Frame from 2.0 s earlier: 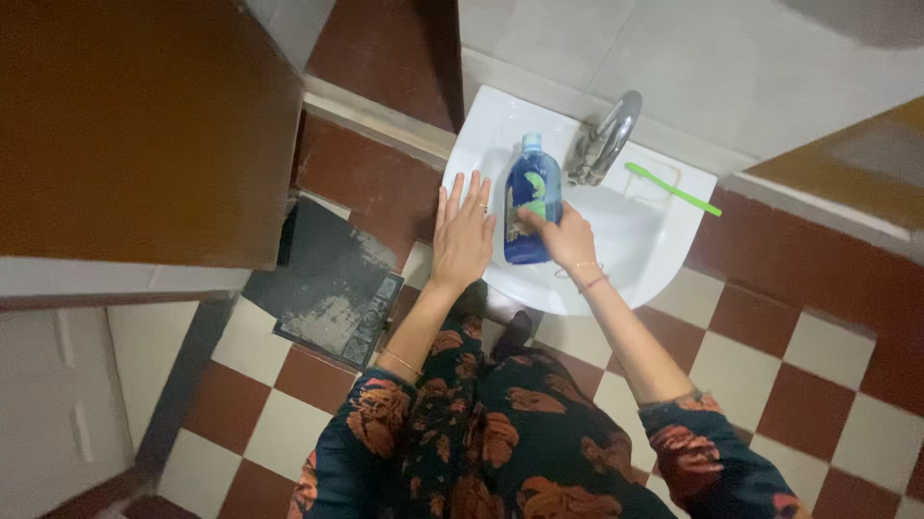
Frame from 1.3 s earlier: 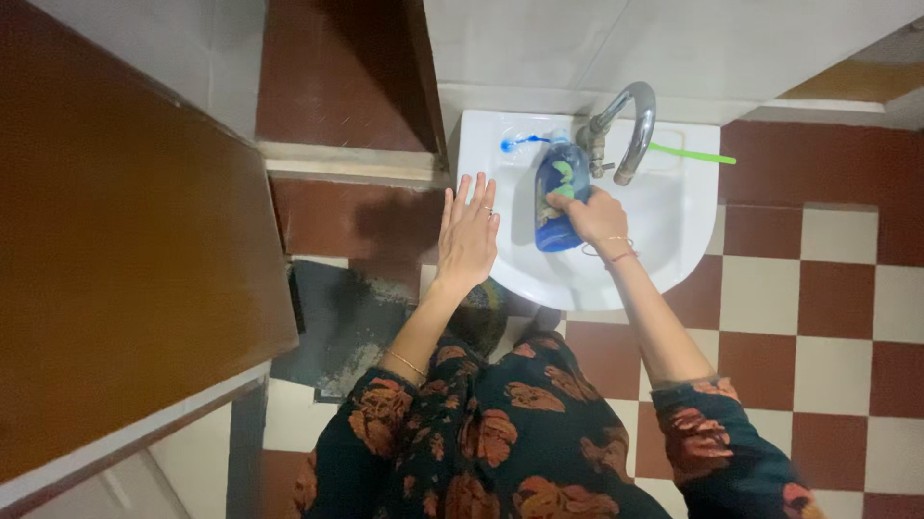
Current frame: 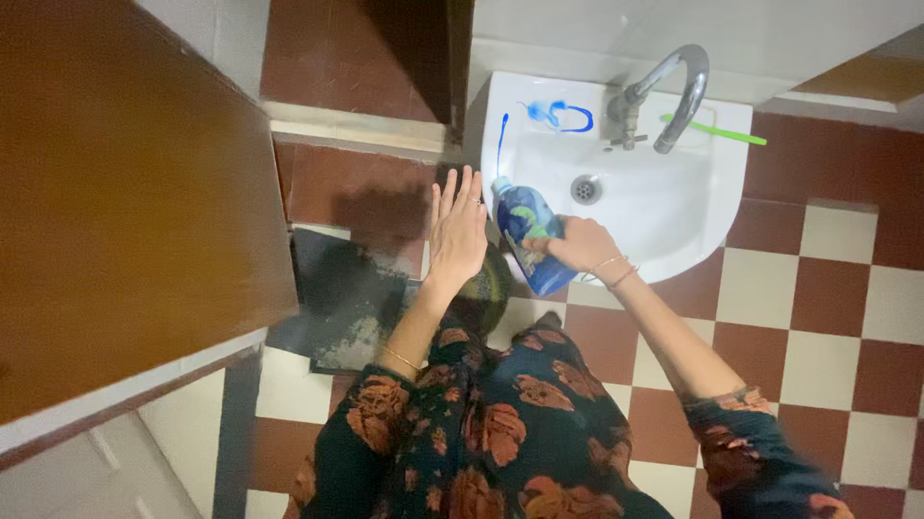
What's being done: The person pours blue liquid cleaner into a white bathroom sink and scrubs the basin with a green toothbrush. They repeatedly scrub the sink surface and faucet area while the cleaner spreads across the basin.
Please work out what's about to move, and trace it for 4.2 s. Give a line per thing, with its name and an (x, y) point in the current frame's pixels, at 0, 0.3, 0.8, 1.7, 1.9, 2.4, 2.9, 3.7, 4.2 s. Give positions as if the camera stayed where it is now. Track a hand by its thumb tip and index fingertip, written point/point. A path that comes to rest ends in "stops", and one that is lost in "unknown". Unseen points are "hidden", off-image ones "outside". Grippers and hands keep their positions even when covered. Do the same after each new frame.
blue cleaner bottle: (533, 238) (553, 264) (616, 287) (728, 243) (728, 218) (682, 163) (751, 145) (783, 165) (793, 67)
left hand: (481, 207)/(476, 173) (497, 222)/(488, 187) (532, 246)/(522, 212) (595, 234)/(596, 199) (606, 235)/(609, 196) (609, 221)/(607, 184) (606, 214)/(601, 176) (618, 171)/(608, 135) (618, 169)/(606, 133)
right hand: (526, 243)/(551, 240) (546, 271)/(572, 261) (610, 296)/(621, 283) (725, 243)/(740, 252) (724, 216)/(749, 228) (673, 161)/(699, 160) (746, 143)/(765, 155) (796, 170)/(790, 155) (794, 67)/(803, 66)

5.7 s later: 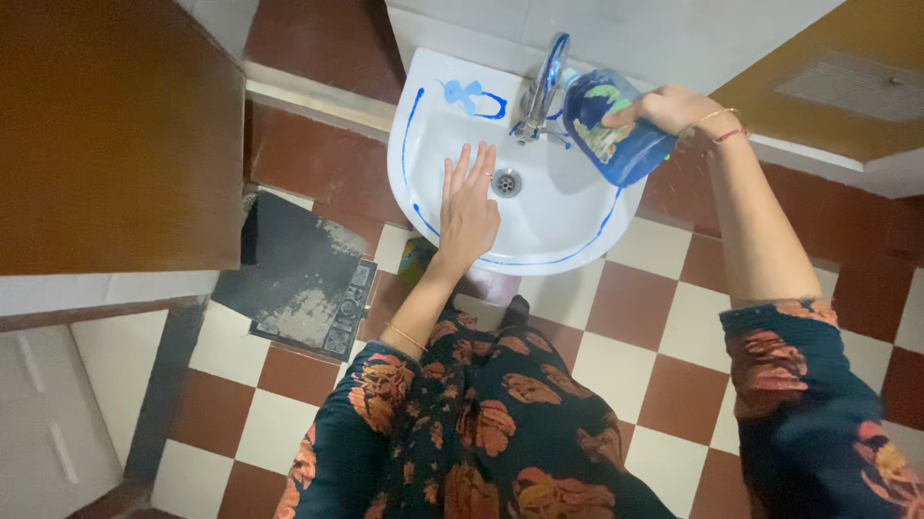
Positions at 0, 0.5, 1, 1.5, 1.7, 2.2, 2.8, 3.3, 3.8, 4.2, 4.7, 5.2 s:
blue cleaner bottle: (618, 127) (595, 182) (502, 167) (547, 230) (614, 236) (566, 203) (507, 171) (480, 160) (525, 181) (591, 205) (545, 206) (478, 171)
left hand: (482, 202)/(488, 145) (466, 208)/(467, 154) (420, 208)/(417, 156) (413, 206)/(409, 157) (429, 206)/(428, 155) (453, 206)/(460, 151) (424, 205)/(424, 155) (422, 203)/(416, 151) (431, 203)/(434, 152) (439, 205)/(445, 152) (434, 208)/(438, 159) (413, 208)/(409, 158)
right hand: (611, 122)/(626, 133) (590, 179)/(605, 185) (493, 165)/(507, 168) (540, 226)/(570, 225) (606, 230)/(630, 235) (558, 200)/(583, 201) (498, 169)/(536, 168) (470, 159)/(499, 160) (514, 183)/(547, 184) (581, 204)/(608, 212) (532, 208)/(565, 209) (473, 166)/(505, 166)

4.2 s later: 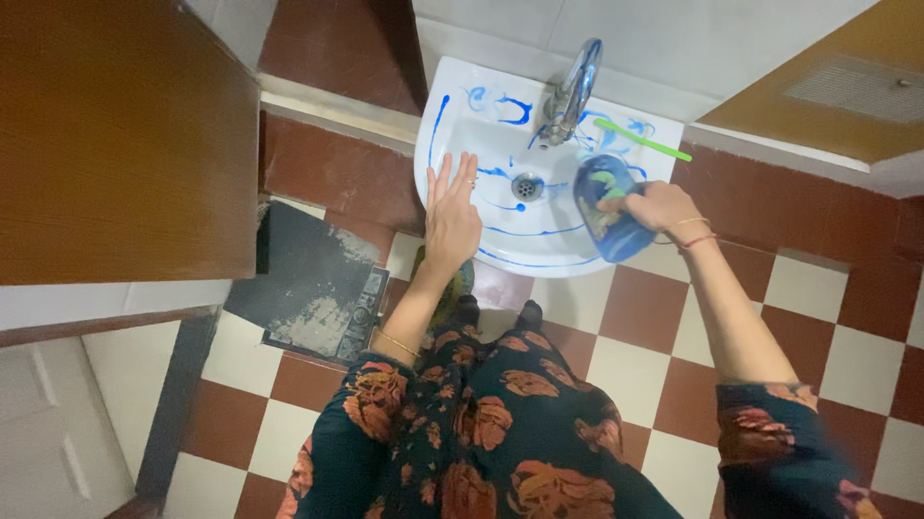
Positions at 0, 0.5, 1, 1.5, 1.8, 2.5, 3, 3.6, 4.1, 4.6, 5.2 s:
blue cleaner bottle: (612, 206) (565, 207) (497, 174) (502, 185) (524, 202) (571, 216) (571, 230) (558, 217) (557, 230) (692, 180) (692, 180)
green toothbrush: (644, 141) (644, 141) (644, 141) (644, 141) (644, 141) (644, 141) (644, 141) (644, 141) (644, 141) (644, 141) (681, 172)
left hand: (462, 208)/(470, 155) (457, 211)/(462, 162) (437, 212)/(434, 161) (434, 212)/(428, 162) (457, 207)/(447, 168) (550, 232)/(540, 188) (540, 265)/(530, 215) (521, 283)/(514, 230) (540, 290)/(542, 239) (572, 347)/(607, 314) (535, 249)/(534, 210)
right hand: (603, 206)/(628, 213) (553, 210)/(585, 210) (494, 169)/(525, 168) (497, 185)/(523, 176) (529, 222)/(541, 193) (547, 247)/(571, 205) (555, 250)/(584, 222) (549, 228)/(575, 206) (549, 244)/(571, 225) (623, 270)/(631, 263) (621, 220)/(623, 198)

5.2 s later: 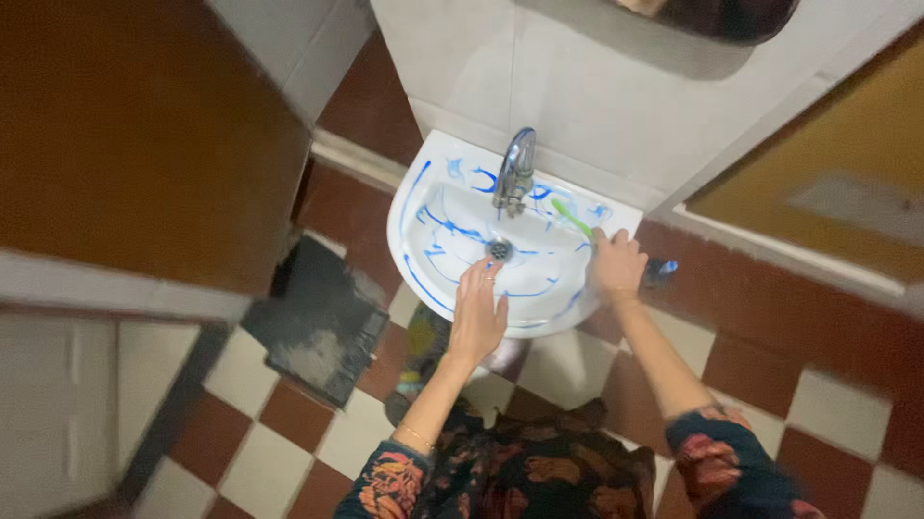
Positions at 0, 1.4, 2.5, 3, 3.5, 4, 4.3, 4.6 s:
green toothbrush: (585, 228) (537, 206) (540, 219) (546, 228) (540, 230) (549, 232) (541, 236) (556, 240)
curved chrome faucet spout: (518, 150) (518, 150) (518, 150) (503, 148) (488, 147) (482, 157) stops
left hand: (504, 299)/(497, 262) (533, 253)/(526, 213) (520, 197)/(483, 159) (500, 190)/(488, 144) (465, 176)/(495, 130) (507, 256)/(454, 212) (504, 257)/(493, 208) (507, 254)/(502, 209)
right hand: (597, 253)/(596, 232) (534, 244)/(541, 246) (547, 236)/(547, 245) (547, 244)/(546, 254) (544, 245)/(543, 257) (546, 247)/(544, 256) (543, 257)/(541, 262) (549, 256)/(547, 263)

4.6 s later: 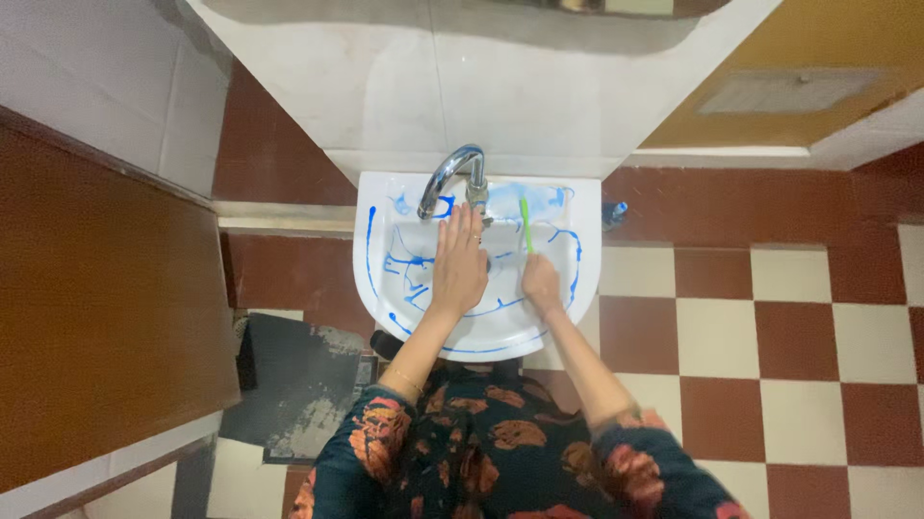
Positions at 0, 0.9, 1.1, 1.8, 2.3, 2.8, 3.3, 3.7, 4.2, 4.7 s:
green toothbrush: (528, 236) (510, 236) (535, 231) (535, 233) (495, 209) (535, 214) (513, 212) (509, 223) (512, 240) (528, 221)
right hand: (525, 251)/(523, 257) (517, 260)/(514, 267) (530, 251)/(529, 259) (537, 250)/(535, 254) (501, 235)/(501, 236) (530, 235)/(529, 239) (514, 231)/(512, 236) (515, 242)/(515, 245) (518, 256)/(518, 262) (531, 246)/(530, 253)

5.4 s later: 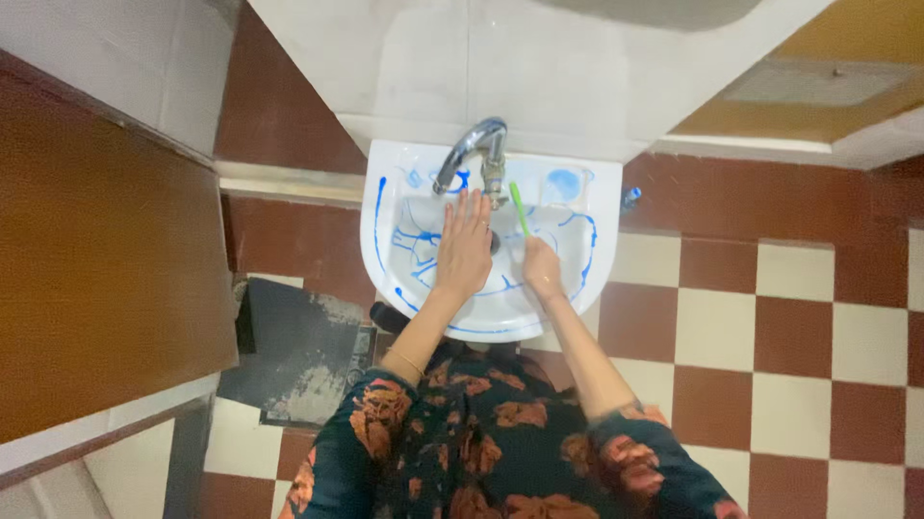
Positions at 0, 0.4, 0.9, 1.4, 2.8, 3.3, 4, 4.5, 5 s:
green toothbrush: (523, 219) (532, 202) (520, 218) (540, 213) (512, 217) (525, 225) (527, 208) (551, 212) (632, 199)
left hand: (485, 232)/(482, 193) (490, 231)/(487, 192) (491, 230)/(489, 191) (493, 231)/(489, 187) (495, 234)/(495, 195) (497, 231)/(495, 192) (500, 235)/(500, 197) (537, 230)/(544, 195) (527, 235)/(533, 201)
right hand: (529, 241)/(528, 249) (539, 227)/(536, 235) (531, 237)/(529, 246) (541, 231)/(538, 235) (521, 239)/(520, 241) (532, 243)/(530, 246) (533, 221)/(531, 229) (550, 226)/(550, 230) (646, 212)/(648, 237)

